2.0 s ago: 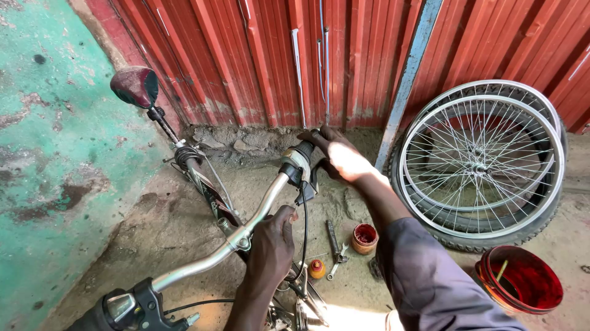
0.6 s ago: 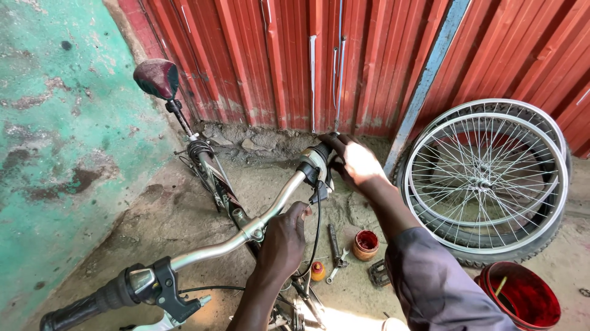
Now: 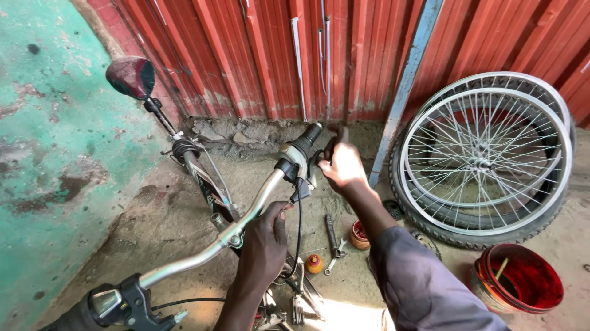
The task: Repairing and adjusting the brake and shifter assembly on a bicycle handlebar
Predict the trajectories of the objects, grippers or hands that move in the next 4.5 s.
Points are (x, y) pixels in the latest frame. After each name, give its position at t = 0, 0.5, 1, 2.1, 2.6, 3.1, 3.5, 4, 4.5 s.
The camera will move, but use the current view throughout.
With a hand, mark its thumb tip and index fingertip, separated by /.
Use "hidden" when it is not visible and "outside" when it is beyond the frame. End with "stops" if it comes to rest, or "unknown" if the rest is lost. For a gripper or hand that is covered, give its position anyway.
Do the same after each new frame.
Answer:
small silver barrel adjuster: hidden hidden hidden hidden hidden hidden hidden (314, 211) (291, 208)
black brake cable: (285, 208) (284, 205) (283, 204) (286, 204) (286, 206) (284, 216) (281, 220) (282, 212) (279, 210)
left hand: (282, 218)/(290, 208) (283, 216)/(287, 207) (283, 213)/(287, 204) (287, 211)/(290, 209) (286, 211)/(288, 211) (289, 223)/(289, 221) (289, 228)/(287, 230) (286, 214)/(284, 212) (277, 212)/(280, 210)
right hand: (328, 160)/(333, 126) (313, 162)/(317, 178) (315, 185)/(307, 170) (312, 183)/(311, 171) (315, 185)/(310, 173) (320, 176)/(323, 191) (328, 185)/(338, 187) (320, 209)/(317, 205) (291, 215)/(295, 202)

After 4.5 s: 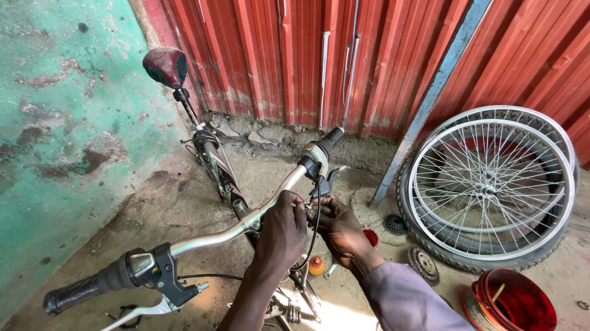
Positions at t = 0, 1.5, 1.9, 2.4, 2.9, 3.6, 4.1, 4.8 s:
left hand: (296, 207)/(298, 206) (302, 216)/(300, 208) (304, 214)/(301, 208) (303, 214)/(301, 206) (308, 214)/(301, 202) (301, 209)/(299, 205) (304, 208)/(299, 202) (308, 209)/(299, 203)
right hand: (307, 212)/(312, 201) (311, 211)/(310, 204) (312, 214)/(312, 203) (314, 214)/(313, 203) (319, 207)/(315, 202) (313, 203)/(311, 203) (315, 203)/(314, 201) (315, 199)/(316, 198)

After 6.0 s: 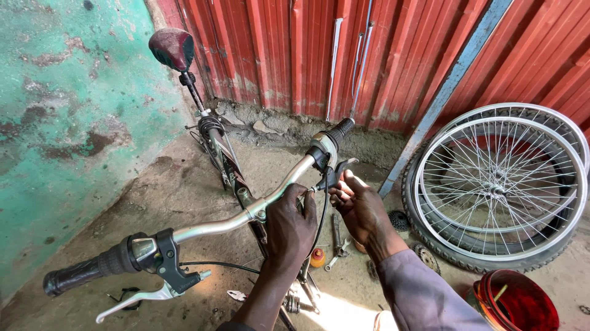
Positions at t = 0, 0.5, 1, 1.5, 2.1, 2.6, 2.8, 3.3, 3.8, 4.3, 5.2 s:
right hand: (345, 172)/(338, 173) (330, 182)/(321, 189) (317, 195)/(315, 193) (315, 195)/(314, 194) (318, 196)/(314, 190) (317, 193)/(314, 190) (316, 195)/(313, 193) (344, 183)/(334, 185) (348, 160)/(339, 167) (338, 160)/(331, 169) (338, 165)/(330, 169)

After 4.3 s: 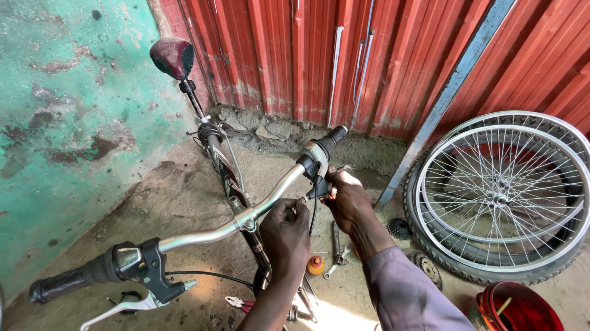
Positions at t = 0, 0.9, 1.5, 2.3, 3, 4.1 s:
left hand: (302, 203)/(302, 213) (297, 204)/(293, 209) (306, 209)/(295, 201) (300, 206)/(298, 212) (299, 201)/(300, 207) (296, 204)/(299, 207)
right hand: (333, 169)/(326, 178) (332, 173)/(325, 177) (334, 170)/(327, 175) (333, 170)/(327, 177) (332, 169)/(329, 174) (343, 187)/(349, 196)

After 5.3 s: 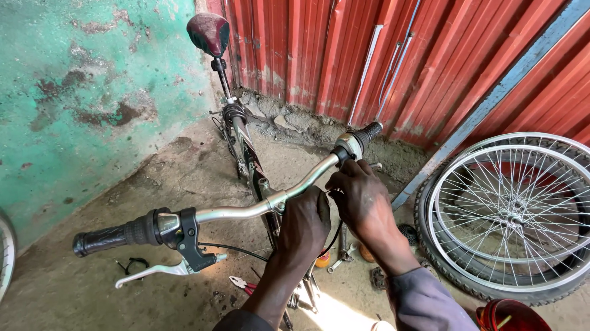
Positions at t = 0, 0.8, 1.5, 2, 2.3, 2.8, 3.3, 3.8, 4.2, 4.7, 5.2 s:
black brake lever: hidden hidden hidden hidden hidden hidden hidden hidden (367, 186) (379, 188) (379, 188)
small silver barrel adjuster: (329, 191) hidden hidden hidden hidden hidden hidden hidden (347, 199) stops
black brake cable: (324, 194) (325, 195) (325, 195) (326, 194) (326, 195) (326, 195) (325, 196) (327, 195) (326, 197) (321, 198) (318, 207)
left hand: (320, 195)/(320, 211) (321, 196)/(321, 212) (320, 196)/(320, 212) (321, 197)/(319, 212) (321, 197)/(321, 213) (322, 198)/(320, 214) (321, 198)/(320, 214) (324, 198)/(321, 211) (321, 207)/(325, 212) (323, 212)/(324, 194) (310, 221)/(317, 206)
right hand: (334, 198)/(331, 192) (331, 198)/(333, 190) (332, 196)/(335, 188) (336, 200)/(331, 195) (333, 197)/(328, 190) (331, 193)/(333, 184) (333, 197)/(330, 189) (332, 191)/(332, 192) (335, 200)/(340, 181) (361, 245)/(371, 233) (336, 272)/(334, 258)

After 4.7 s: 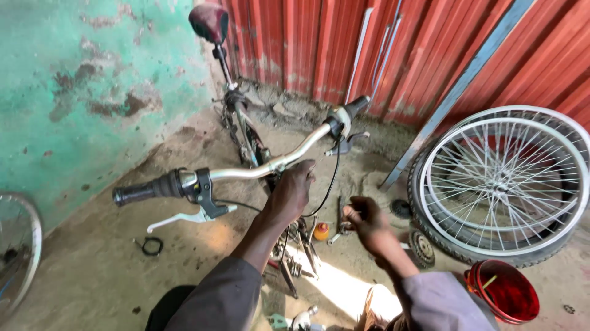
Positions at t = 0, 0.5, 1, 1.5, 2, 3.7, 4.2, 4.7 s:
black brake cable: (311, 167) (308, 178) (293, 206) (296, 213) (292, 212) (259, 195) (275, 196) (282, 191)
left hand: (312, 179)/(313, 164) (302, 191)/(308, 178) (269, 241)/(284, 242) (207, 203)/(233, 195) (266, 225)/(255, 213) (248, 236)/(256, 244) (261, 242)/(264, 250) (272, 249)/(272, 259)
right hand: (346, 206)/(355, 200) (326, 232)/(324, 222) (299, 254)/(295, 243) (285, 243)/(282, 249) (277, 239)/(276, 244) (299, 254)/(302, 257) (316, 190)/(303, 187) (310, 163)/(299, 166)

